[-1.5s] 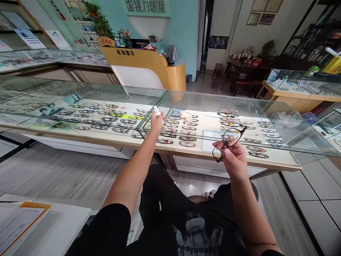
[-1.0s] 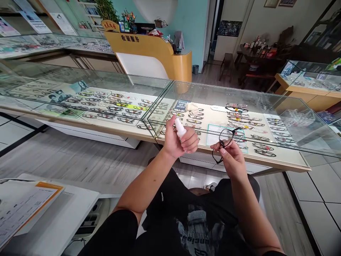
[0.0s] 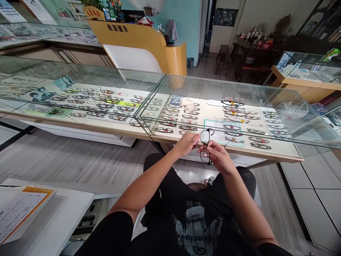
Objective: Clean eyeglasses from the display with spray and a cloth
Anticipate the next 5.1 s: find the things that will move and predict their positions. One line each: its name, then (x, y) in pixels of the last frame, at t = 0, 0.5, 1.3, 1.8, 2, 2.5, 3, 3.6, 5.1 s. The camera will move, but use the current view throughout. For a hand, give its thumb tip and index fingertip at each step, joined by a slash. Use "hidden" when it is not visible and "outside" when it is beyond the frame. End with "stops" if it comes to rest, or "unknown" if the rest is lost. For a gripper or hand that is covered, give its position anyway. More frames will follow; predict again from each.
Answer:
small white spray bottle: (196, 140) (197, 140) (185, 131) (163, 104) (157, 97) (158, 101) (161, 102) stops
black-framed eyeglasses: (206, 146) (206, 143) (213, 140) (216, 141) (216, 142) (215, 143) (217, 144) (224, 146) (216, 146)
beige cleaning cloth: (188, 104) (188, 104) (188, 104) (188, 104) (188, 104) (188, 104) (188, 104) (188, 104) (213, 141)
left hand: (201, 134)/(195, 146) (201, 135)/(195, 148) (192, 134)/(188, 138) unknown
right hand: (207, 147)/(208, 148) (208, 144)/(209, 146) (214, 141)/(216, 143) (218, 142)/(219, 144) (218, 142)/(219, 145) (217, 143)/(218, 145) (219, 144)/(220, 146) (226, 146)/(227, 149) (218, 146)/(217, 149)

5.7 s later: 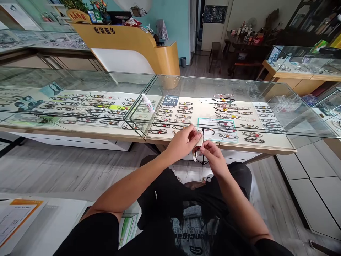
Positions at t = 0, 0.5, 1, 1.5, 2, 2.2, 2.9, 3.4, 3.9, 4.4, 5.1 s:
black-framed eyeglasses: (202, 146) (201, 146) (198, 146) (196, 146) (196, 146) (195, 147) (198, 145) (200, 145) (198, 148) (190, 147) (199, 141)
beige cleaning cloth: (198, 139) (196, 141) (199, 138) (198, 139) (198, 139) (198, 140) (199, 138) (191, 137) (190, 131) (196, 148) (198, 157)
left hand: (202, 135)/(195, 139) (201, 133)/(197, 138) (200, 137)/(198, 140) (201, 137)/(197, 138) (198, 142)/(198, 135) (197, 131)/(196, 138) (197, 131)/(196, 139) (186, 134)/(191, 133) (190, 146)/(197, 135) (192, 145)/(194, 147) (196, 146)/(199, 154)
right hand: (201, 147)/(201, 149) (199, 147)/(199, 149) (198, 146)/(197, 146) (195, 147)/(192, 146) (196, 147)/(194, 148) (194, 147)/(191, 148) (197, 146)/(194, 148) (202, 145)/(202, 147) (199, 146)/(197, 149) (205, 142)/(204, 150) (199, 142)/(199, 144)

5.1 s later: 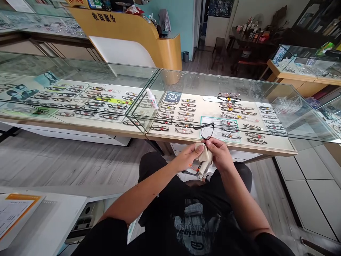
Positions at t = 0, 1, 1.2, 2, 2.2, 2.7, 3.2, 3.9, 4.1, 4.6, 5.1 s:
black-framed eyeglasses: (206, 142) (206, 140) (206, 140) (207, 139) (207, 139) (207, 140) (215, 136) (214, 148) (212, 151) (209, 154) (209, 151)
beige cleaning cloth: (205, 158) (206, 155) (206, 157) (209, 156) (207, 157) (209, 156) (204, 150) (193, 154) (193, 155) (192, 159) (198, 159)
left hand: (203, 146)/(204, 154) (207, 143)/(202, 152) (208, 145)/(207, 148) (210, 152)/(210, 143) (209, 146)/(209, 144) (211, 151)/(210, 145) (199, 141)/(201, 145) (195, 139)/(199, 144) (198, 140)/(200, 145) (202, 148)/(200, 153) (206, 153)/(196, 161)
right hand: (206, 143)/(206, 144) (207, 140)/(205, 143) (207, 140)/(205, 143) (209, 138)/(206, 140) (208, 139)/(205, 142) (210, 139)/(207, 142) (218, 136)/(214, 138) (221, 150)/(215, 148) (220, 151)/(215, 151) (216, 155)/(214, 155) (215, 154)/(213, 155)

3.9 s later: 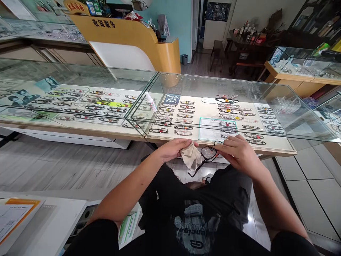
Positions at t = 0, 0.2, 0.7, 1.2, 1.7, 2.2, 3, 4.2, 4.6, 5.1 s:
black-framed eyeglasses: (212, 149) (210, 152) (208, 155) (208, 152) (208, 139) (208, 139) (209, 140) (208, 141) (209, 142) (207, 146)
beige cleaning cloth: (191, 156) (192, 156) (191, 160) (197, 161) (203, 150) (204, 152) (205, 152) (206, 154) (204, 155) (200, 159)
left hand: (193, 140)/(198, 146) (196, 142)/(199, 147) (200, 149)/(199, 155) (204, 154)/(195, 163) (205, 143)/(206, 149) (208, 146)/(209, 149) (208, 149)/(207, 152) (208, 149)/(207, 154) (207, 146)/(202, 155) (202, 149)/(198, 159)
right hand: (220, 151)/(213, 149) (218, 152)/(213, 152) (215, 156)/(212, 156) (214, 155)/(212, 157) (211, 142)/(209, 144) (209, 140)/(205, 141) (209, 140)/(207, 142) (209, 142)/(206, 145) (212, 146)/(207, 143) (212, 151)/(201, 149)

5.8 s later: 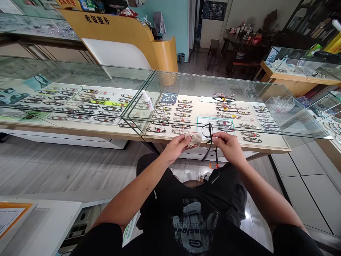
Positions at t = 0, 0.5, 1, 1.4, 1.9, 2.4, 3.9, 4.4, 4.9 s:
black-framed eyeglasses: (209, 138) (203, 142) (199, 144) (199, 145) (198, 146) (199, 146) (199, 145) (201, 143) (195, 147)
beige cleaning cloth: (192, 140) (196, 137) (197, 138) (197, 138) (199, 139) (197, 140) (196, 136) stops
right hand: (211, 137)/(211, 139) (203, 140)/(204, 143) (199, 143)/(199, 146) (200, 144)/(197, 147) (198, 146)/(196, 150) (200, 145)/(197, 150) (200, 143)/(198, 149) (202, 141)/(199, 147) (198, 145)/(196, 150)

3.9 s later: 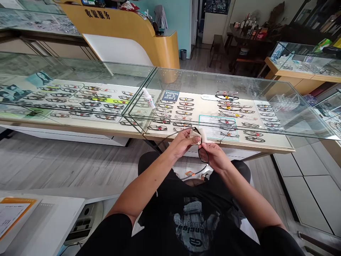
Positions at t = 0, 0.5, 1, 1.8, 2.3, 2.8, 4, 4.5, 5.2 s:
black-framed eyeglasses: (201, 145) (203, 143) (197, 147) (217, 137) (223, 137) (231, 130) (208, 109) (229, 51) hidden
beige cleaning cloth: (198, 136) (198, 134) (198, 136) (186, 95) (178, 99) (180, 107) stops
left hand: (202, 141)/(198, 137) (200, 133)/(198, 134) (200, 130)/(197, 136) (175, 76)/(178, 81) (177, 95)/(176, 88) (189, 132)/(187, 127) (180, 99)/(182, 99) (159, 12)/(178, 30) unknown
right hand: (202, 143)/(199, 148) (204, 141)/(201, 147) (200, 145)/(198, 149) (221, 137)/(216, 142) (227, 139)/(225, 142) (234, 129)/(228, 130) (229, 129)/(249, 87) (252, 86)/(272, 44) unknown

